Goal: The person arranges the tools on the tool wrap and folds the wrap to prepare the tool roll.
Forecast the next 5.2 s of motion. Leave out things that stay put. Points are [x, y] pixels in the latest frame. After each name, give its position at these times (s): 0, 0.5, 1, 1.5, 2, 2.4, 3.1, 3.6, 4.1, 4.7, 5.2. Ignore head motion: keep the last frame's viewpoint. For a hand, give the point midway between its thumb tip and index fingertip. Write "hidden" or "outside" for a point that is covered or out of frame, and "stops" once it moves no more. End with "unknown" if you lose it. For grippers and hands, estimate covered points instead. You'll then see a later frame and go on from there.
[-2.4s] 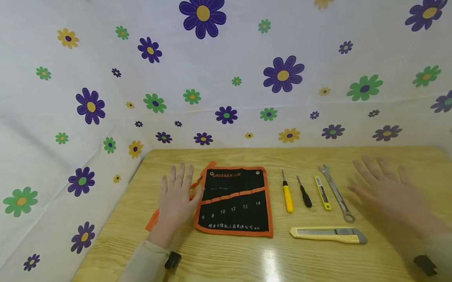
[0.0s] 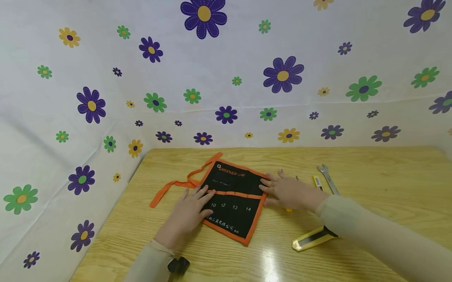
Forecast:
large yellow utility knife: [321, 235] [321, 235] [321, 235] [321, 235] [321, 235] [321, 235] [321, 235] [320, 231] [317, 229] [301, 219] [281, 203]
left hand: [216, 198] [210, 189] unknown
right hand: [261, 193] [262, 202] [259, 213] [255, 220] [252, 229] [261, 223] [319, 220] [330, 230] [329, 230] [316, 223] [297, 208]

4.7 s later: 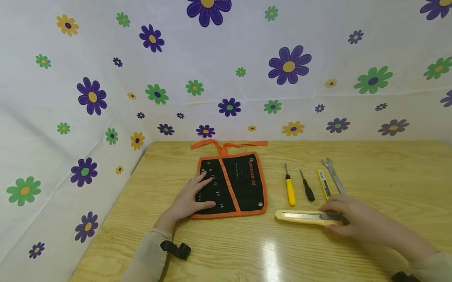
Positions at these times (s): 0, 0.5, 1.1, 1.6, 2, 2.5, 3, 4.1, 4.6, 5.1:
large yellow utility knife: [311, 218] [292, 202] [273, 201] [265, 203] [262, 203] [252, 204] [244, 205] stops
right hand: [320, 218] [300, 203] [283, 199] [275, 200] [269, 202] [260, 203] [252, 204] [242, 205] [247, 201] [274, 182]

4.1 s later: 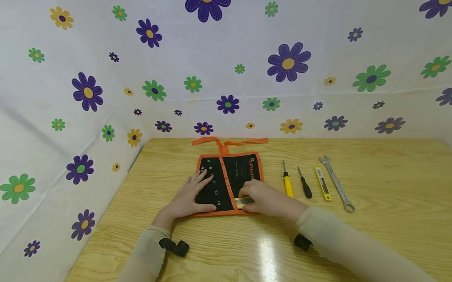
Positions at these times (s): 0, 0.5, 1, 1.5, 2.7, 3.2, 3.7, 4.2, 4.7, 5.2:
yellow-handled screwdriver: [287, 183] [287, 183] [287, 183] [287, 186] [275, 181] [265, 181] [255, 184] [249, 180] [244, 179] [242, 180]
right hand: [241, 202] [246, 199] [272, 179] [284, 175] [279, 178] [271, 180] [260, 183] [254, 179] [250, 179] [246, 179]

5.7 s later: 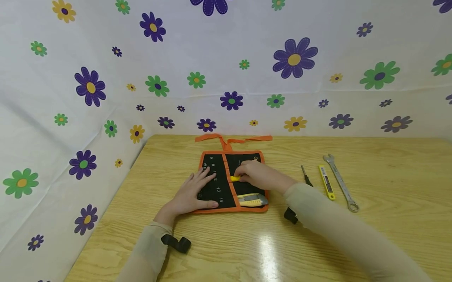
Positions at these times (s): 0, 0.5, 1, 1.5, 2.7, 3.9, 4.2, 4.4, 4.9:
right hand: [238, 178] [233, 179] [236, 178] [256, 176] [310, 167] [323, 158] [324, 156] [325, 159] [329, 152]

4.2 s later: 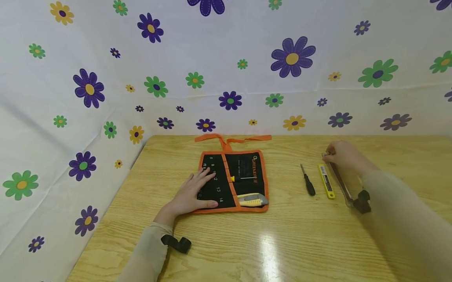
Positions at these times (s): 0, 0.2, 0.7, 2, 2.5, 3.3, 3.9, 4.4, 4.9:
silver combination wrench: [340, 181] [340, 180] [342, 179] [298, 179] [273, 174] [264, 178] [260, 176] [252, 183] [248, 186]
right hand: [323, 155] [324, 158] [328, 150] [304, 151] [292, 154] [283, 164] [277, 164] [272, 177] [269, 181]

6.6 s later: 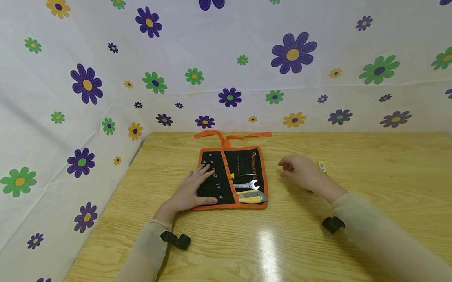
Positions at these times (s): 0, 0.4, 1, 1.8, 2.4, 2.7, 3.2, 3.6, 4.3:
black-handled screwdriver: [307, 179] [308, 180] [308, 181] [279, 167] [253, 162] [243, 162] [237, 164] stops
right hand: [279, 169] [296, 166] [299, 169] [278, 156] [259, 154] [250, 155] [247, 157] [249, 161] [246, 165]

